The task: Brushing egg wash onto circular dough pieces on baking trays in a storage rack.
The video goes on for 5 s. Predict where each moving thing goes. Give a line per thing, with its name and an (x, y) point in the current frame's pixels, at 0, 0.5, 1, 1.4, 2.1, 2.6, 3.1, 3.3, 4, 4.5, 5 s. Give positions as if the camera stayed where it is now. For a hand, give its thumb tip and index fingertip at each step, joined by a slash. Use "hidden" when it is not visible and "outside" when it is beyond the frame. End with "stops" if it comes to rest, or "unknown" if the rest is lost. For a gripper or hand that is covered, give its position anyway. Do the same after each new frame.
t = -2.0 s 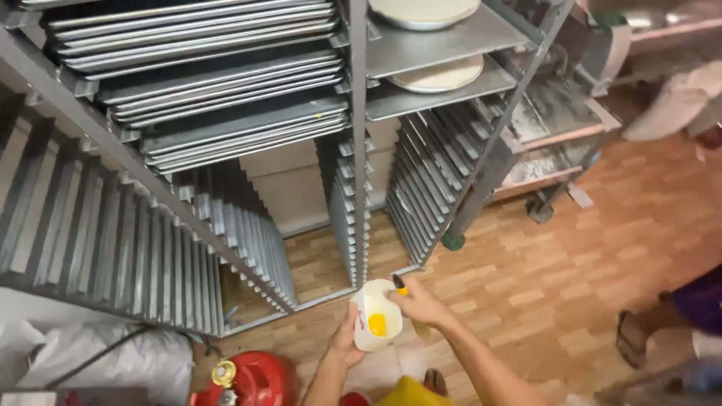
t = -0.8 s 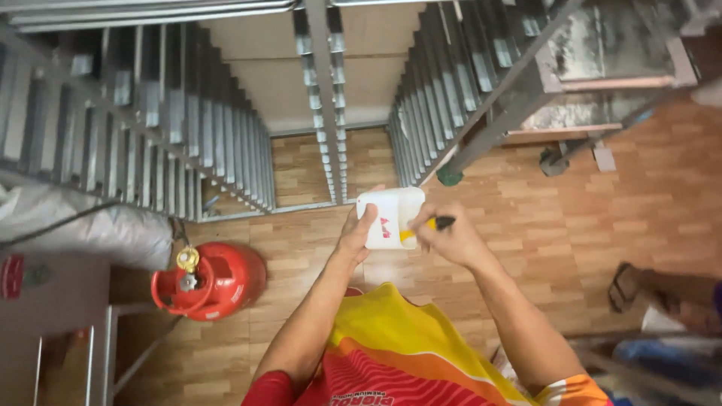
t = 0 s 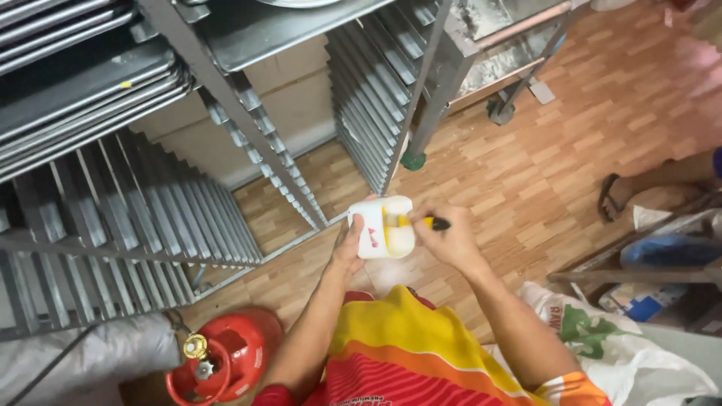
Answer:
white plastic egg wash tub: (381, 228) (373, 234) (369, 245) (375, 248) (395, 251) (397, 249) (394, 247) (397, 243) (396, 243) (414, 209) (369, 172)
yellow brush with black tip: (417, 222) (414, 233) (402, 250) (414, 242) (426, 255) (428, 241) (430, 251) (429, 250) (443, 231) (520, 210) (458, 163)
left hand: (357, 214)/(375, 194) (348, 221)/(366, 202) (343, 233)/(362, 211) (348, 238)/(363, 214) (372, 241)/(379, 224) (372, 240)/(389, 234) (368, 237)/(385, 230) (370, 232)/(384, 232) (367, 236)/(383, 231) (369, 201)/(395, 176) (322, 166)/(350, 148)
right hand: (414, 220)/(410, 220) (406, 228)/(403, 233) (398, 252)/(390, 251) (406, 241)/(403, 244) (422, 253)/(424, 261) (422, 232)/(430, 243) (419, 245)/(426, 252) (418, 246)/(425, 252) (437, 221)/(446, 233) (512, 222)/(509, 215) (453, 153)/(466, 175)

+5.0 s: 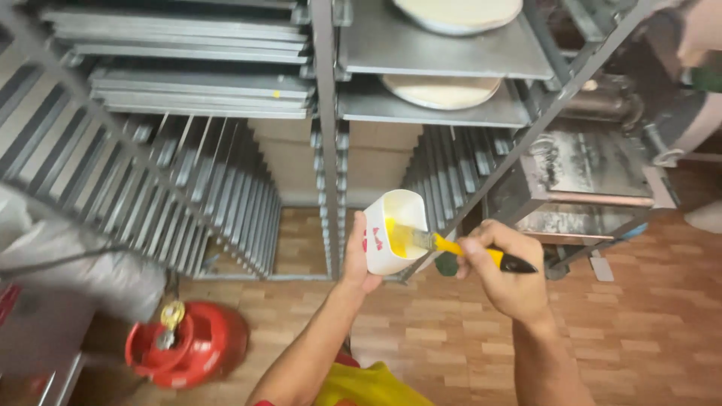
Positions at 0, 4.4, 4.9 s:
white plastic egg wash tub: (396, 232) (338, 231) (327, 227)
yellow brush with black tip: (463, 249) outside outside
left hand: (362, 208)/(391, 207) (305, 218)/(332, 223) (296, 213)/(333, 225)
right hand: (462, 238)/(466, 262) outside outside

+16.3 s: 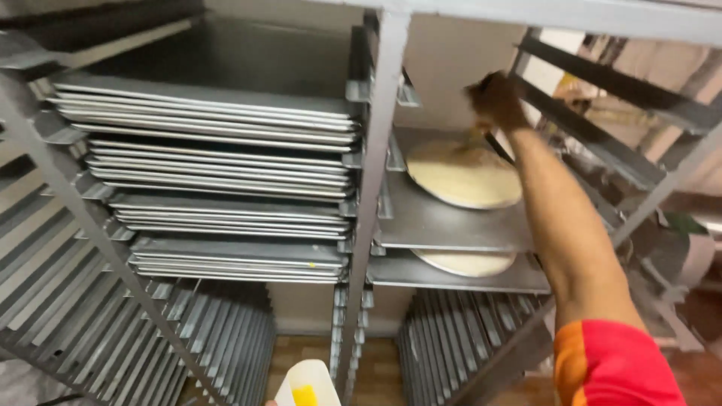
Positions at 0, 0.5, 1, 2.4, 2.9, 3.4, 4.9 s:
yellow brush with black tip: (478, 124) (520, 146) (543, 148) outside outside outside outside
metal baking tray with one round dough pan: (460, 189) (460, 189) (460, 189) (468, 194) (486, 238) (501, 331) outside
right hand: (472, 86)/(481, 104) (493, 102)/(514, 103) (569, 102)/(571, 130) (446, 231)/(446, 229) (454, 292)/(469, 279) outside/(516, 403) outside

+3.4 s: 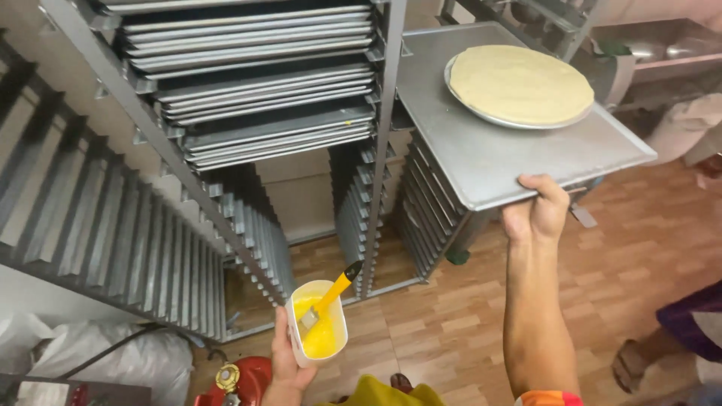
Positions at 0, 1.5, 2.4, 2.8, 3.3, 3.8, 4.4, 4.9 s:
white plastic egg wash tub: (317, 323) (385, 296) (361, 296) (342, 307) (319, 327) (385, 297) (465, 213) (484, 189)
yellow brush with black tip: (327, 299) (402, 279) (371, 276) (350, 282) (322, 308) (388, 276) (498, 182) (533, 173)
metal baking tray with one round dough pan: (513, 107) (598, 268) (520, 218) (489, 167) (457, 133) stops
left hand: (278, 309)/(316, 301) (354, 271)/(390, 275) (327, 278)/(362, 276) (309, 294)/(346, 288) (285, 321)/(334, 308) (354, 289)/(382, 276) (431, 189)/(455, 192) (454, 175)/(470, 176)
right hand: (520, 180)/(532, 143) (647, 400)/(631, 338) (537, 308)/(540, 274) (484, 219)/(495, 197) (442, 137)/(448, 132) (456, 156)/(445, 160) (489, 190)/(492, 188) (531, 165)/(529, 172)

